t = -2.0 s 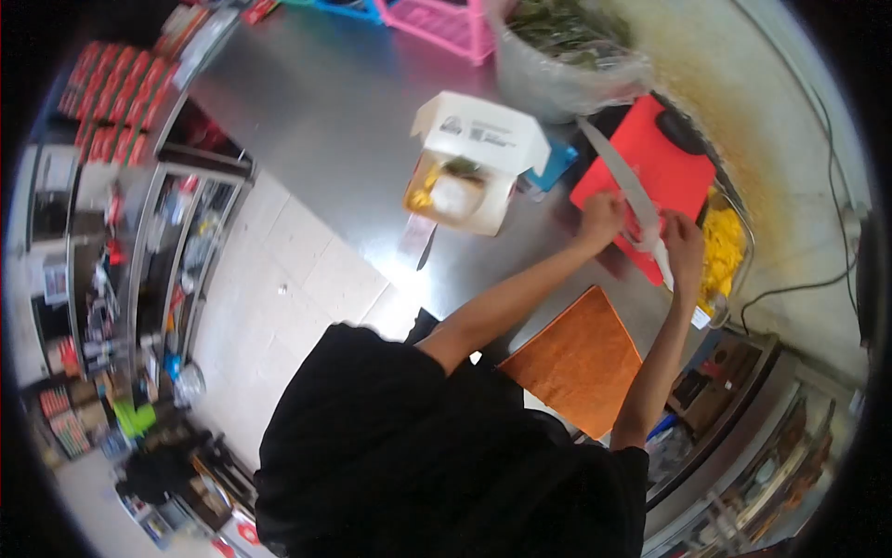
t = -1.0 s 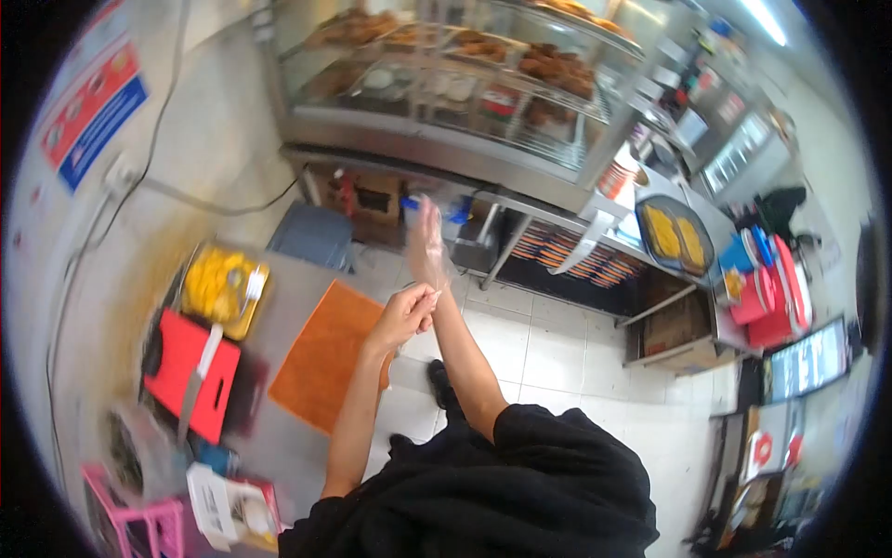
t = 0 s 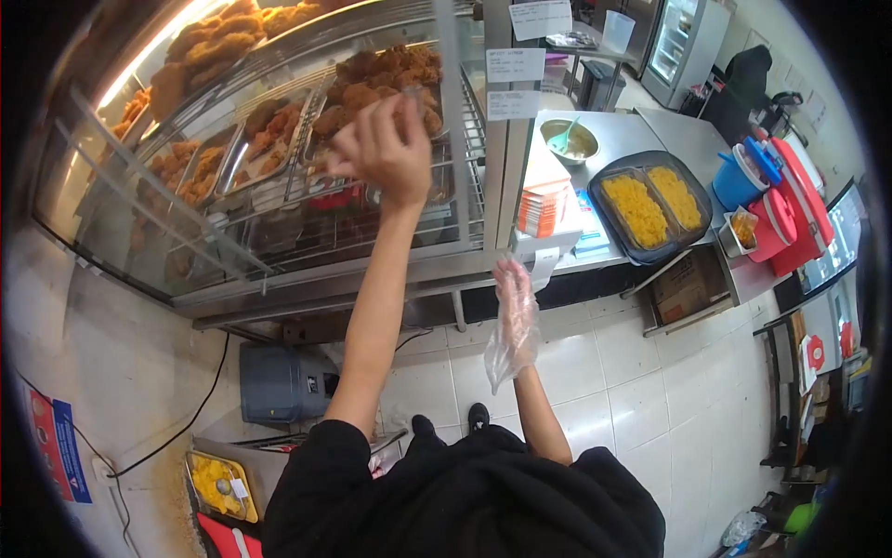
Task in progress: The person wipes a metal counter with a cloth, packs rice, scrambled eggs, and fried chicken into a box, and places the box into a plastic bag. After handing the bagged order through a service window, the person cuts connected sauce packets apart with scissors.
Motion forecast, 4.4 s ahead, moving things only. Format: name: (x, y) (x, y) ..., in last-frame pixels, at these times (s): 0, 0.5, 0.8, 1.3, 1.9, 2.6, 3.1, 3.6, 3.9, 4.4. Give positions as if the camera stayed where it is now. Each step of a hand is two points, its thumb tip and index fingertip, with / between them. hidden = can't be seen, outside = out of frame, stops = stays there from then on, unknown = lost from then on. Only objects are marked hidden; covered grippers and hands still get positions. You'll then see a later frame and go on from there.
piece of fried chicken: hidden hidden hidden (495, 340) (483, 383) outside outside outside outside hidden
sliding glass door: (328, 153) (214, 138) (190, 164) (293, 178) (289, 322) hidden hidden hidden hidden hidden
white-handled knife: (240, 543) (240, 543) (240, 543) (240, 543) (240, 543) (240, 543) (240, 543) (240, 543) (240, 543) outside
left hand: (411, 104)/(402, 102) (262, 149)/(258, 156) (242, 157)/(238, 163) (350, 124)/(346, 124) (394, 274)/(387, 265) outside outside outside outside outside
right hand: (511, 279)/(513, 261) (389, 162)/(392, 149) (393, 153)/(401, 143) (513, 319)/(494, 325) (483, 374)/(466, 368) outside outside outside outside (239, 550)/(229, 547)

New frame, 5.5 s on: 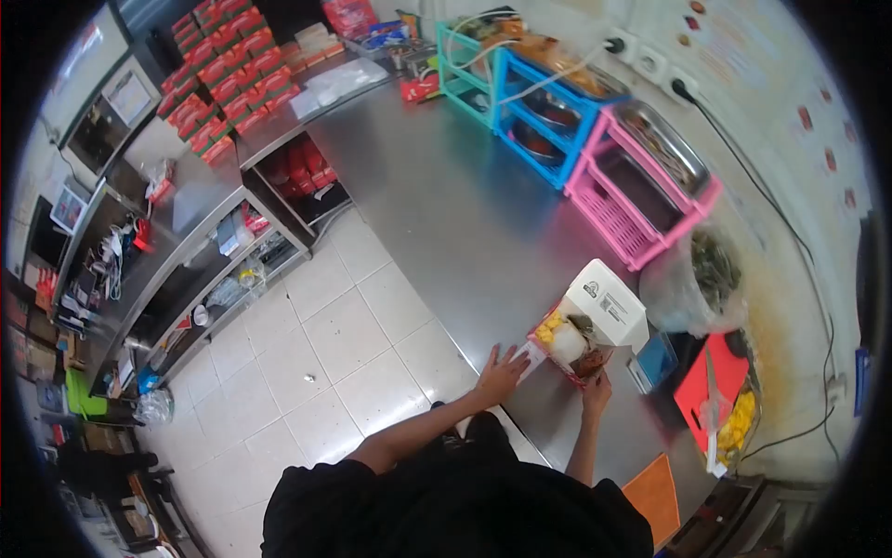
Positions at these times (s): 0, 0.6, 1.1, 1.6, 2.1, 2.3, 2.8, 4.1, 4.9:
white and red takeaway box: (585, 328) (462, 148) (466, 139) (466, 139) (466, 139) (466, 139) (466, 139) (448, 151) (438, 127)
piece of fried chicken: (591, 363) (464, 162) (456, 150) (456, 150) (456, 150) (456, 150) (456, 150) hidden hidden
small order slip: (527, 359) (427, 175) (414, 154) stops
black pen: hidden hidden hidden (394, 169) (417, 185) (410, 187) (443, 205) (466, 205) (466, 205)
left hand: (519, 377)/(528, 358) (421, 176)/(430, 165) (417, 99)/(417, 93) (379, 140)/(384, 135) (391, 153)/(398, 150) (391, 153)/(398, 150) (418, 118)/(422, 116) (419, 131)/(435, 122) (411, 98)/(416, 89)
right hand: (594, 370)/(597, 363) (468, 170)/(478, 169) (451, 134)/(456, 138) (389, 137)/(392, 141) (414, 152)/(417, 155) (409, 154)/(412, 157) (454, 161)/(451, 180) (435, 149)/(447, 136) (418, 99)/(423, 97)

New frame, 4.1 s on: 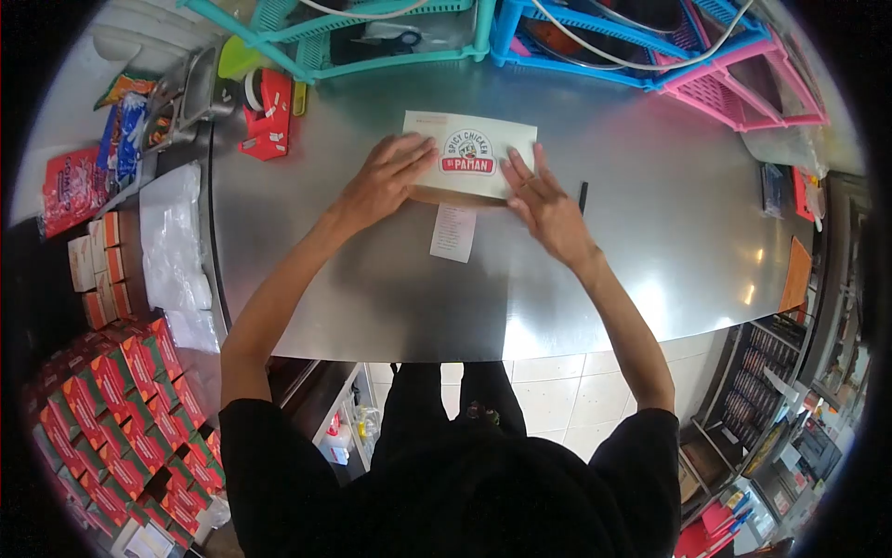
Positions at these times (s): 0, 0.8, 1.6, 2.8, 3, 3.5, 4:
white and red takeaway box: (470, 158) (441, 152) (468, 149) (468, 149) (468, 149) (468, 149) (473, 155)
clear plastic bag: hidden hidden (149, 253) (252, 304) (315, 308) (257, 317) (326, 284)
left hand: (418, 192)/(433, 154) (356, 173)/(335, 147) (153, 275)/(152, 273) (226, 379)/(236, 358) (263, 375)/(273, 370) (263, 335)/(276, 341) (274, 295)/(264, 280)
right hand: (513, 204)/(507, 165) (392, 167)/(392, 150) (183, 250)/(177, 245) (374, 177)/(365, 167) (455, 195)/(446, 188) (280, 343)/(288, 322) (355, 217)/(362, 164)

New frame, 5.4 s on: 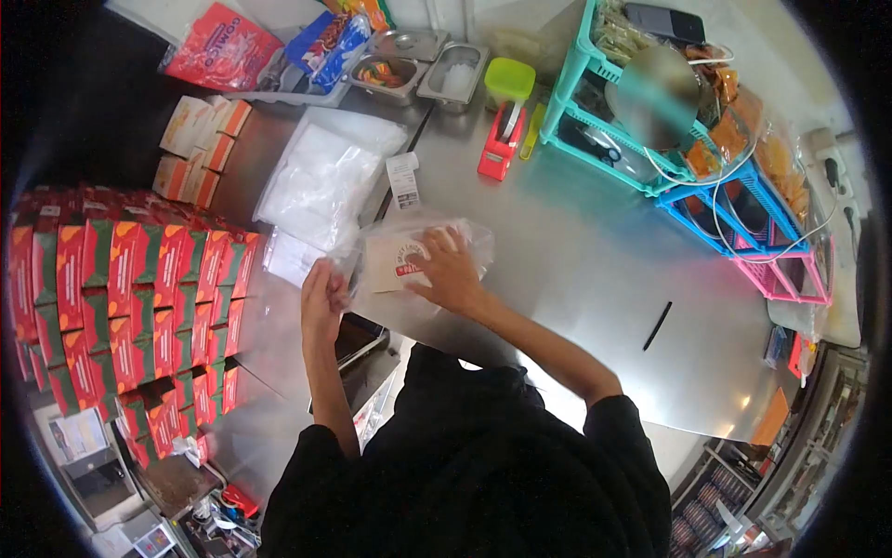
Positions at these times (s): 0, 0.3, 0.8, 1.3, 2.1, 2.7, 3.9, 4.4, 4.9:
white and red takeaway box: (407, 259) (402, 252) (485, 255) (449, 233) (471, 226) (471, 226) (463, 243) (477, 271) (460, 264)
clear plastic bag: (418, 258) (403, 244) (451, 242) (446, 213) (472, 217) (454, 211) (442, 244) (461, 240) (473, 279)
left hand: (323, 261)/(329, 267) (298, 247)/(309, 255) (387, 248)/(396, 251) (341, 217)/(346, 232) (346, 218)/(349, 229) (339, 208)/(342, 216) (455, 278)/(453, 254) (451, 254)/(458, 237) (461, 282)/(462, 272)
right hand: (423, 272)/(421, 244) (499, 226)/(501, 226) (455, 268)/(439, 242) (588, 181)/(584, 180) (610, 149)/(616, 151) (447, 238)/(448, 232) (426, 258)/(431, 234) (475, 282)/(475, 266) (456, 248)/(458, 233)

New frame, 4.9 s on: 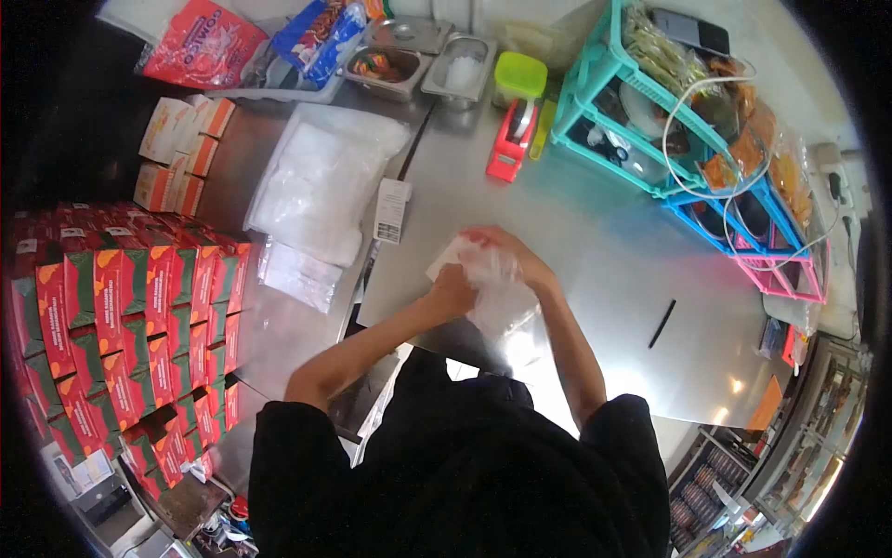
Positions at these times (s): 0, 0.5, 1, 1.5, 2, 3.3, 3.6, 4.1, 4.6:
white and red takeaway box: (477, 276) (460, 242) (452, 238) (442, 236) (459, 225) stops
clear plastic bag: (491, 290) (471, 265) (467, 262) (456, 270) (453, 270) (453, 268) (456, 260) stops
thin white cable tie: hidden hidden hidden (482, 248) (460, 266) (456, 261) (463, 245) stops
left hand: (475, 291)/(476, 281) (469, 253)/(471, 275) (474, 253)/(469, 271) (440, 250)/(439, 267) (450, 257)/(447, 256) (448, 254)/(440, 251) (458, 245)/(454, 244) stops
right hand: (475, 262)/(476, 245) (455, 145)/(457, 145) (456, 67)/(462, 67) (490, 235)/(490, 235) (467, 272)/(469, 269) (466, 268)/(467, 262) (472, 249)/(474, 246) stops

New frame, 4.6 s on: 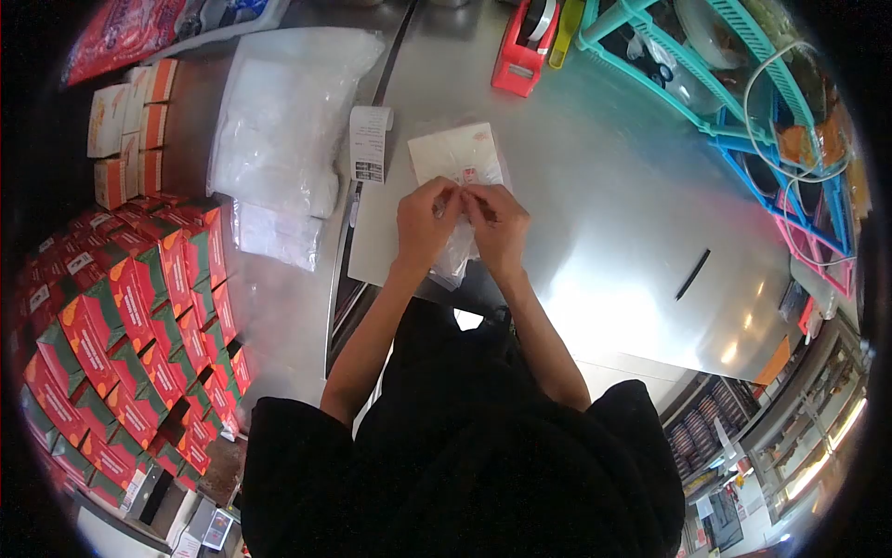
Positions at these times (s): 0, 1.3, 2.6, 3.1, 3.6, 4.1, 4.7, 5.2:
white and red takeaway box: (459, 177) (459, 177) (335, 471) (315, 465) stops
clear plastic bag: (459, 202) (463, 198) (336, 460) (315, 463) stops
long printed receipt: (368, 144) (368, 144) (315, 548) (301, 529) (302, 507) (310, 514) hidden hidden
curled white receipt: hidden hidden (270, 482) (270, 482) (270, 482) (284, 490) (280, 506) (280, 506)
thin white cable tie: (461, 193) (485, 182) hidden hidden hidden hidden hidden hidden
left hand: (458, 195)/(456, 191) (473, 208)/(465, 204) (340, 484)/(328, 481) (290, 536)/(280, 531) (296, 514)/(296, 510) (305, 516)/(309, 517) (286, 508)/(286, 505) (286, 508)/(287, 508)
right hand: (470, 197)/(471, 188) (493, 178)/(493, 174) (314, 554)/(312, 550) (293, 537)/(293, 534) (276, 514)/(271, 511) (286, 498)/(284, 494) (283, 511)/(278, 508) (282, 511)/(279, 509)

